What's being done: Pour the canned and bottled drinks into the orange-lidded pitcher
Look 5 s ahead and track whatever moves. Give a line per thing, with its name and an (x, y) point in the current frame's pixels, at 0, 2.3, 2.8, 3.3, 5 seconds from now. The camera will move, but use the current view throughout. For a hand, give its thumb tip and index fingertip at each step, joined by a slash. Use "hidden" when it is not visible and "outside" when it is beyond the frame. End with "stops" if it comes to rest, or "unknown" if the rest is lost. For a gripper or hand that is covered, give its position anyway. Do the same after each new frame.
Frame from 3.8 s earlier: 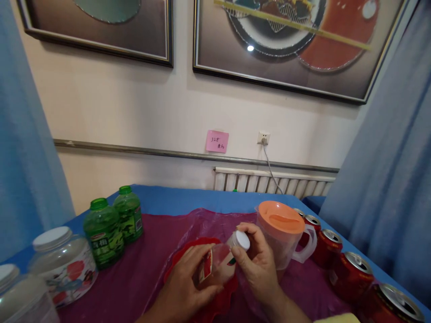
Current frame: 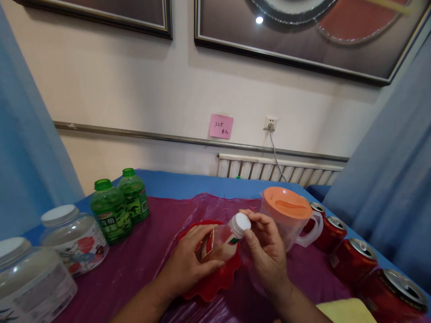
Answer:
clear bottle with red and green label: (222, 242) (305, 184) (299, 184) (293, 185) (293, 185)
right hand: (247, 231)/(251, 217) (295, 184)/(303, 182) unknown

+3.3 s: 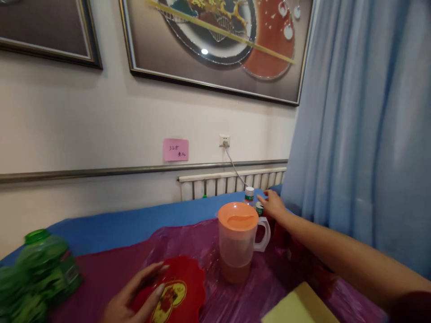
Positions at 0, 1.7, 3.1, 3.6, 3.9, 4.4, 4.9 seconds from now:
white bottle cap: hidden hidden (197, 276) (196, 279) (194, 284) stops
right hand: (259, 194)/(263, 193) outside (196, 287)/(195, 274) (195, 290)/(194, 276) (195, 296)/(193, 275) (197, 289)/(194, 273) (195, 297)/(195, 270)

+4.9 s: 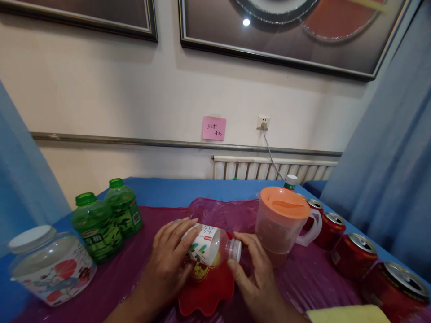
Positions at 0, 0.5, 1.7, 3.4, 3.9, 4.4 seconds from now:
clear bottle with white leaf-print label: (205, 244) (205, 244) (194, 233) (200, 238) (203, 242) (202, 245)
white bottle cap: (236, 249) (235, 251) (245, 322) stops
clear pitcher with orange lid: (280, 223) (280, 223) (280, 223) (275, 215) (267, 207) (258, 207)
left hand: (185, 250)/(201, 229) (186, 250)/(199, 230) (198, 247)/(187, 228) (200, 258)/(194, 231) (203, 266)/(196, 233) (203, 271)/(198, 237)
right hand: (233, 260)/(234, 237) (234, 263)/(236, 236) outside/(252, 322) (290, 177)/(305, 196) (265, 162)/(287, 178) (245, 168)/(273, 177)

